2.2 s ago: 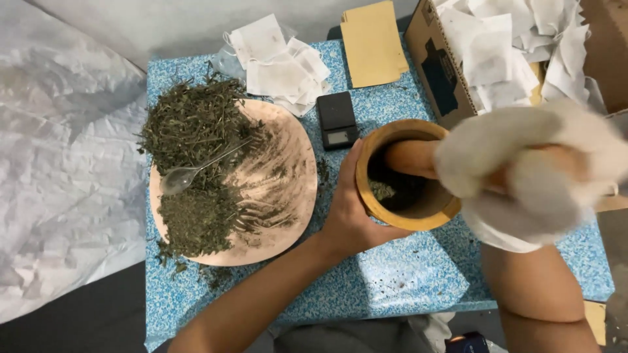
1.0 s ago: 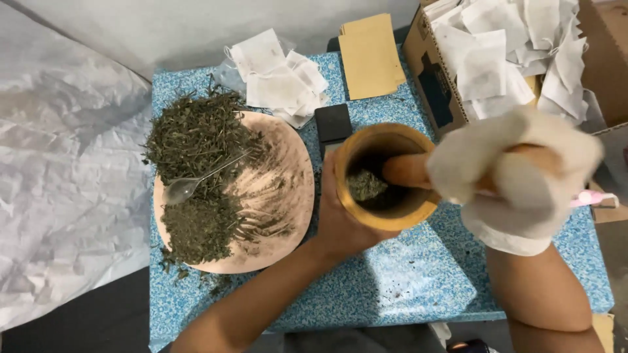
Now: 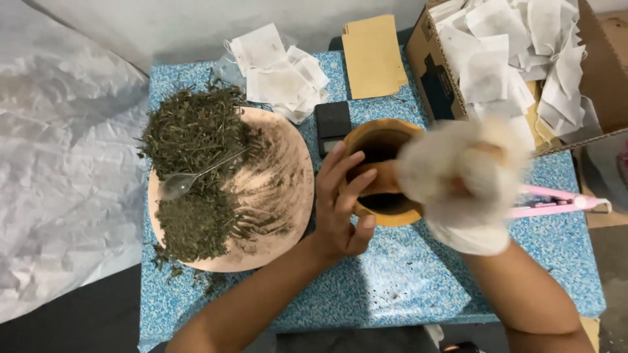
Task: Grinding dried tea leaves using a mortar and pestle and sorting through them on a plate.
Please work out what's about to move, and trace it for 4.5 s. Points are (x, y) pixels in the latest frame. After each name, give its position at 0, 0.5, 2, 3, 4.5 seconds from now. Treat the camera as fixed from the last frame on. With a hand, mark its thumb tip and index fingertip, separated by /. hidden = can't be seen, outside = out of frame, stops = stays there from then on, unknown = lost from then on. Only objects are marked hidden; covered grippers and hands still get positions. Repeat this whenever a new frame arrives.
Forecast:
wooden pestle: (424, 176) (435, 198) (428, 214) (410, 198) (443, 171)
left hand: (366, 217)/(372, 175) (364, 215)/(359, 170) (422, 228)/(394, 195) (415, 224)/(388, 217) (405, 214)/(414, 191)
right hand: (508, 195)/(520, 194) (518, 214)/(471, 241) (406, 201)/(400, 233) (374, 196)/(357, 169) (462, 157)/(449, 179)

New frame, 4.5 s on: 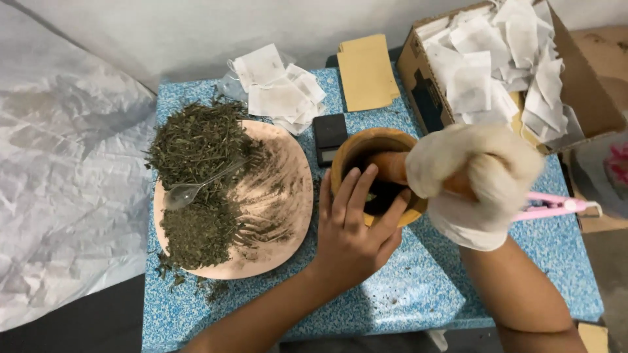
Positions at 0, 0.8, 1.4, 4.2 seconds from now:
wooden pestle: (432, 174) (427, 180) (422, 193) (426, 202)
left hand: (400, 218)/(407, 195) (443, 207)/(387, 140) (426, 230)/(368, 130) (417, 187)/(368, 126)
right hand: (448, 160)/(437, 181) (452, 148)/(418, 163) (418, 185)/(412, 201) (386, 138)/(392, 119)

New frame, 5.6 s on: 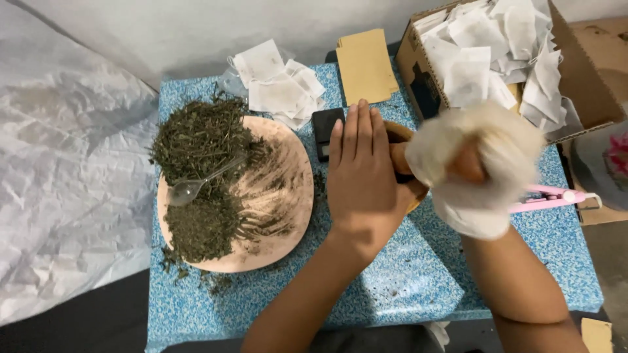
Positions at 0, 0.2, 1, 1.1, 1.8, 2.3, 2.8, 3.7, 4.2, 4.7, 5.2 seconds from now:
wooden pestle: (434, 160) (424, 165) (441, 168) (433, 161) (439, 165) (430, 156) (441, 162) (438, 162) (456, 163) (438, 158) (433, 154)
left hand: (428, 175)/(373, 109) (422, 179)/(375, 108) (419, 171)/(376, 110) (411, 166)/(376, 111) (427, 173)/(377, 111) (431, 177)/(381, 108) (428, 178)/(379, 107) (412, 166)/(382, 109) (419, 173)/(381, 109) stops
right hand: (429, 158)/(438, 168) (390, 127)/(408, 110) (427, 176)/(460, 122) (432, 154)/(433, 135) (439, 130)/(423, 145) (421, 129)/(420, 136) (438, 162)/(445, 142) (418, 166)/(432, 148) (444, 161)/(455, 147) (431, 158)/(434, 143) (440, 142)/(437, 148)

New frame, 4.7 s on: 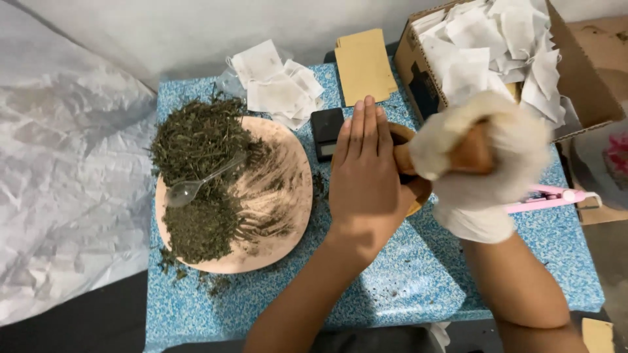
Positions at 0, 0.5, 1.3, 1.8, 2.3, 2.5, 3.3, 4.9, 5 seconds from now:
wooden pestle: (442, 155) (437, 151) (448, 180) (432, 182) (432, 174) (440, 178) (451, 146) (447, 169) (450, 162)
right hand: (434, 156)/(439, 140) (444, 139)/(442, 145) (445, 191)/(464, 174) (438, 176)/(430, 196) (435, 177)/(448, 202) (429, 170)/(472, 184) (451, 145)/(499, 107) (456, 146)/(480, 140) (436, 163)/(500, 136)

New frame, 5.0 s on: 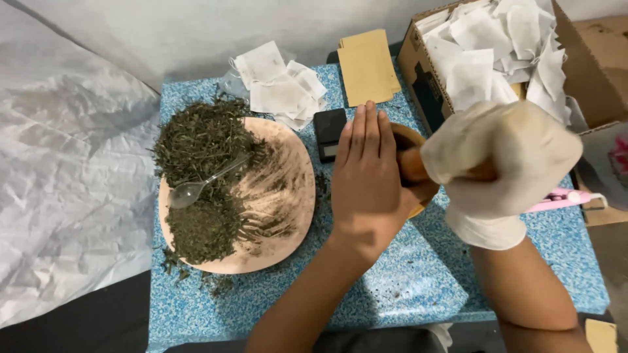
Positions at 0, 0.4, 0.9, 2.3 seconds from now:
wooden pestle: (452, 166) (463, 161) (452, 142) (447, 145)
right hand: (438, 166)/(501, 140) (449, 170)/(509, 116) (518, 72)/(483, 120) (477, 103)/(466, 120)

